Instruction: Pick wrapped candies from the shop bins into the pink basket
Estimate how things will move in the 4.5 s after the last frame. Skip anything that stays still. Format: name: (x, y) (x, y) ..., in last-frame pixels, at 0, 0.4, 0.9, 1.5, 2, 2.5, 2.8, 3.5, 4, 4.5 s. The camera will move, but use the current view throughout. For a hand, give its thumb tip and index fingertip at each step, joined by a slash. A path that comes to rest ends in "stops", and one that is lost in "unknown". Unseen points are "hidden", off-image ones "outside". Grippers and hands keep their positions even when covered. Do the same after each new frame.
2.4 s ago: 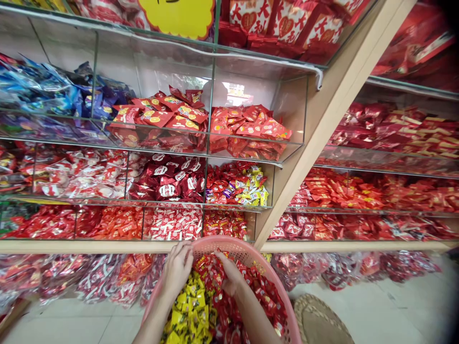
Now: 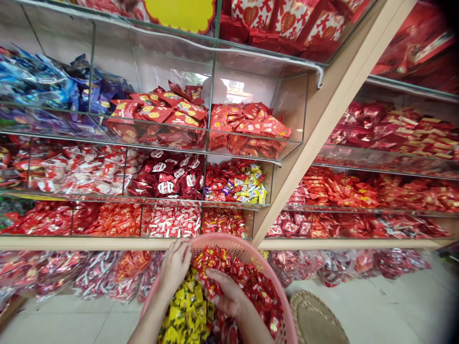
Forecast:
handful of red wrapped candies: (211, 287) (207, 264) hidden hidden hidden hidden hidden hidden hidden hidden
right hand: (207, 271)/(208, 270) (199, 268)/(205, 262) (200, 262)/(204, 246) (218, 250)/(213, 252) (212, 261)/(212, 253) (210, 260)/(209, 260) (207, 265)/(207, 262) (203, 255)/(201, 246) (230, 246)/(226, 242) (222, 250)/(226, 256)

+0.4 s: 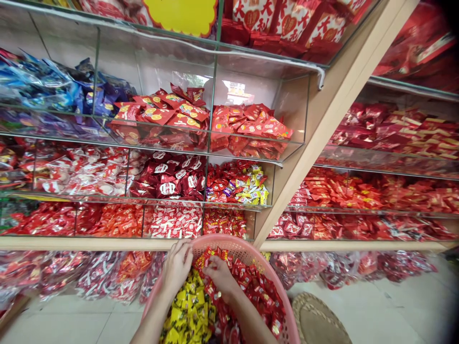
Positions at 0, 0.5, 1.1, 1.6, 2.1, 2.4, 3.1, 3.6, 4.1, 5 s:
right hand: (201, 269)/(206, 263) (201, 263)/(205, 247) (219, 251)/(214, 253) (213, 262)/(213, 254) (211, 262)/(210, 261) (208, 266)/(209, 263) (205, 256)/(202, 247) (231, 248)/(227, 243) (224, 251)/(227, 257) (231, 255)/(230, 246)

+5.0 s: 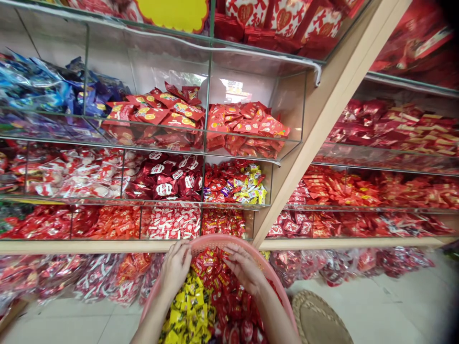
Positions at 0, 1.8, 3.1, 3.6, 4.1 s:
pink plastic basket: (218, 299) (214, 285) (214, 285) (214, 287) (217, 295)
handful of red and gold wrapped candies: hidden hidden (229, 221) (235, 221) (236, 247)
right hand: (230, 256)/(229, 246) (218, 236)/(211, 208) (224, 217)/(222, 214) (234, 204)/(232, 204) (236, 238)/(236, 241)

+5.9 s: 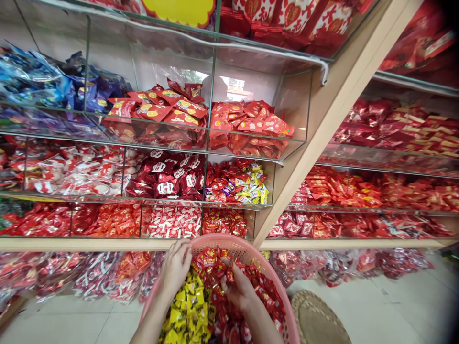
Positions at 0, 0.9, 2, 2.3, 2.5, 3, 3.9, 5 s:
right hand: (225, 260)/(226, 259) (226, 240)/(224, 237) (229, 254)/(232, 251) (224, 256)/(228, 253) (224, 252)/(228, 250) (228, 252)/(230, 251) (234, 258)/(235, 246) (230, 253)/(232, 251)

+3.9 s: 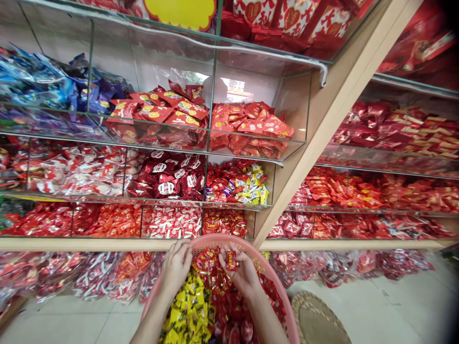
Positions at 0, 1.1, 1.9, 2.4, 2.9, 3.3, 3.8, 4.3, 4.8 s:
right hand: (234, 258)/(235, 246) (230, 253)/(232, 252) (228, 254)/(230, 252) (239, 248)/(237, 247) (233, 257)/(233, 249) (227, 253)/(226, 249) (226, 253)/(224, 247) (226, 249)/(226, 245) (230, 253)/(226, 249)

